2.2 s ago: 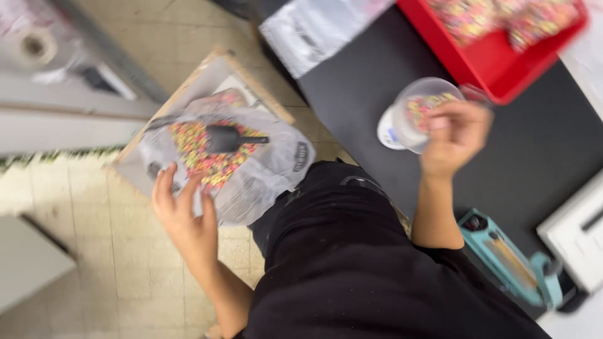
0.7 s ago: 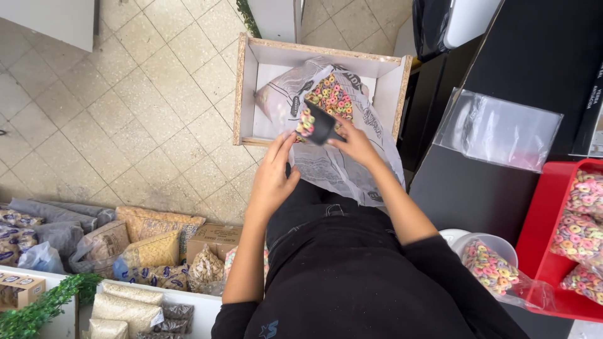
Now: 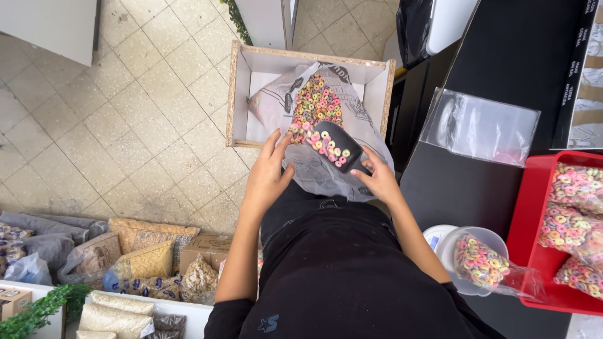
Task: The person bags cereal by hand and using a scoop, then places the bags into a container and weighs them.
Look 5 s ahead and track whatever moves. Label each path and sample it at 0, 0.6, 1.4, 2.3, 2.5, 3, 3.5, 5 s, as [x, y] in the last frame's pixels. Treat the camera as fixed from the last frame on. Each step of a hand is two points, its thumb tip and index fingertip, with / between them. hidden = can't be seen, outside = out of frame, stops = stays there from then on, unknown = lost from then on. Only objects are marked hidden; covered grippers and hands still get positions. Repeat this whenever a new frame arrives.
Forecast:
black plastic scoop: [336, 147] [341, 141] [349, 139] [366, 165] [374, 181] [424, 226] [519, 333] outside
left hand: [290, 165]/[291, 134] [288, 169]/[292, 145] [275, 168]/[283, 153] [238, 222]/[291, 222] [243, 216]/[302, 230] [321, 198]/[342, 194] [400, 248]/[415, 239] [409, 225]/[427, 219]
right hand: [354, 170]/[361, 145] [357, 169]/[366, 142] [360, 172]/[374, 147] [359, 202]/[387, 181] [361, 217]/[392, 200] [396, 256]/[433, 253] outside outside

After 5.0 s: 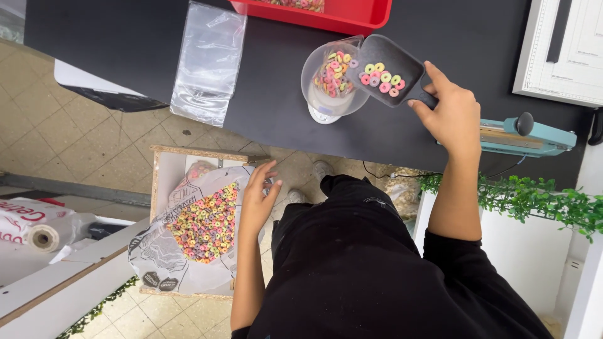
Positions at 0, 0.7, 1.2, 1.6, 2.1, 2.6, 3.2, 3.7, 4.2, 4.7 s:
black plastic scoop: [388, 72] [394, 72] [383, 64] [383, 65] [392, 63] [401, 72] [387, 64] [382, 64] [392, 65] [397, 63]
left hand: [280, 182]/[276, 162] [275, 195]/[274, 178] [272, 195]/[273, 179] [272, 192]/[273, 177] [273, 192]/[273, 177] [276, 191]/[277, 177] [278, 194]/[279, 178] stops
right hand: [414, 103]/[428, 65] [418, 108]/[435, 74] [408, 95]/[424, 56] [409, 96]/[423, 56] [417, 98]/[434, 60] [422, 109]/[443, 75] [407, 101]/[427, 65] [405, 100]/[421, 63] [414, 103]/[437, 67] [419, 103]/[443, 68]

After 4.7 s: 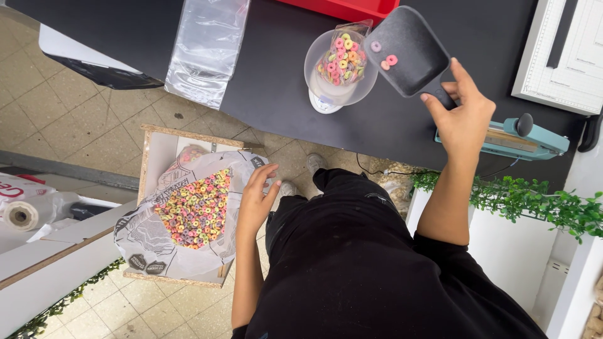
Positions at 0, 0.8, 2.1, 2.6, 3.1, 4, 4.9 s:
black plastic scoop: [408, 53] [396, 52] [402, 53] [394, 52] [397, 52] [396, 53] [253, 166]
left hand: [278, 182]/[279, 167] [278, 184]/[279, 170] [279, 184]/[280, 169] [281, 183]/[282, 168] [282, 182]/[283, 168] [286, 182]/[285, 166] [302, 182]/[300, 178]
right hand: [427, 95]/[454, 60] [416, 92]/[438, 53] [422, 93]/[449, 57] [414, 92]/[436, 54] [415, 93]/[439, 55] [415, 93]/[433, 57] [301, 187]/[287, 148]

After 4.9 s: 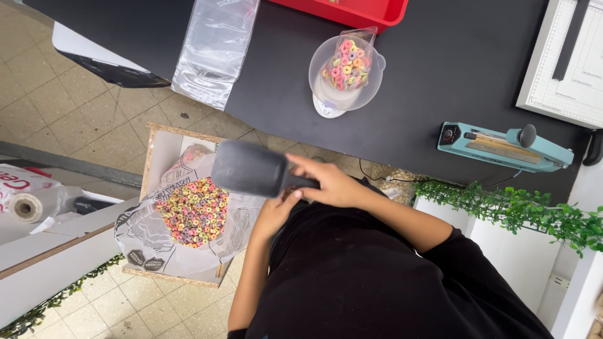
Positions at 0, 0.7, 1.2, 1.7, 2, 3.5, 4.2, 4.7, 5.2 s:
black plastic scoop: [253, 169] [227, 217] [227, 211] [224, 217] [230, 218] [219, 244] [199, 235] [209, 199] [212, 194]
small clear bag of cereal: [348, 63] [348, 63] [345, 69] outside outside outside stops
empty clear plastic bag: hidden hidden hidden hidden hidden [201, 53] [192, 80] [186, 104] [190, 170]
left hand: [301, 187]/[299, 184] [240, 214]/[252, 207] [239, 210]/[249, 204] [235, 212]/[245, 205] [241, 213]/[251, 204] [250, 242]/[257, 233] [234, 243]/[242, 240] [227, 210]/[224, 213] [243, 209]/[245, 209]
right hand: [300, 192]/[287, 154] [335, 103]/[340, 71] [359, 68]/[360, 62] outside outside [223, 121]/[209, 112] [208, 102]/[203, 99] [195, 101]/[198, 96] [172, 147]/[176, 137]

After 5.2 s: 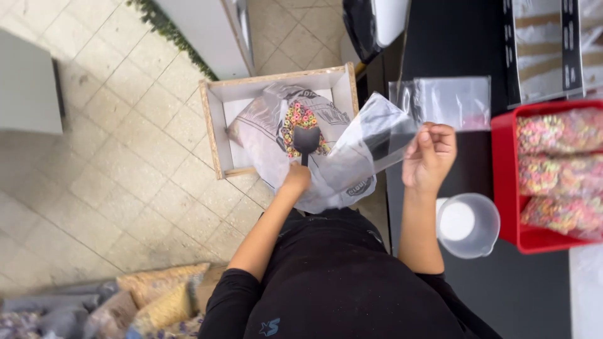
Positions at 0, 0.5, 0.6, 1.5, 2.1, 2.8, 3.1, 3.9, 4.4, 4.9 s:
empty clear plastic bag: [372, 137] [302, 154] [287, 167] [286, 206] [291, 185] [319, 172] [332, 176] [327, 176] [312, 188] [316, 184]
left hand: [303, 175]/[301, 176] [280, 193]/[290, 184] [259, 199]/[265, 192] [280, 225]/[273, 244] [287, 210]/[282, 204] [300, 186]/[300, 174] [303, 180]/[302, 171] [311, 184]/[316, 171] [290, 178]/[285, 169] [325, 190]/[322, 178]
right hand: [424, 130]/[433, 131] [350, 123]/[354, 119] [334, 132]/[338, 127] [291, 197]/[287, 206] [300, 192]/[305, 184] [315, 193]/[316, 155] [345, 173]/[335, 161] [334, 180]/[329, 169] [326, 197]/[330, 192] [310, 194]/[310, 192]

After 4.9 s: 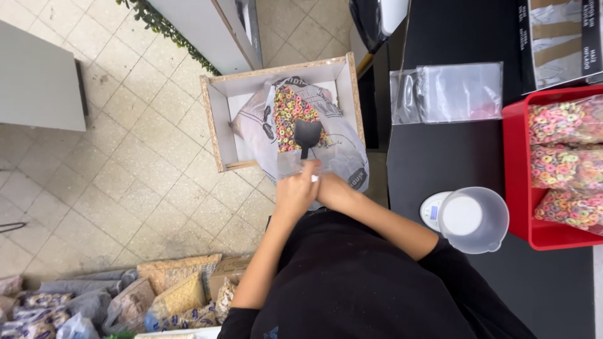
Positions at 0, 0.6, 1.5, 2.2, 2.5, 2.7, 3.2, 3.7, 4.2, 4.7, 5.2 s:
black plastic scoop: [307, 135] [307, 135] [296, 128] [316, 127] [310, 122] [309, 122] [300, 132] [292, 140] [283, 141] [305, 123] [318, 126]
empty clear plastic bag: [309, 173] [308, 179] [278, 166] [273, 155] [273, 154] [276, 148] [262, 136] [262, 140] [257, 143] [252, 125] [280, 115]
left hand: [316, 179]/[313, 167] [293, 177]/[296, 180] [272, 181]/[266, 163] [263, 175]/[265, 153] [262, 166]/[267, 155] [260, 155]/[266, 150] [242, 142]/[252, 141] [242, 143]/[253, 140] [240, 147]/[248, 140] [240, 140]/[239, 127] [273, 127]/[271, 126]
right hand: [303, 184]/[304, 181] [318, 168]/[313, 167] [278, 159]/[277, 149] [334, 147]/[324, 124] [316, 131]/[319, 113] [315, 127]/[316, 113] [313, 106]/[316, 108] [299, 136]/[296, 131] [279, 140]/[285, 145] [317, 125]/[320, 135] [326, 129]/[325, 129]

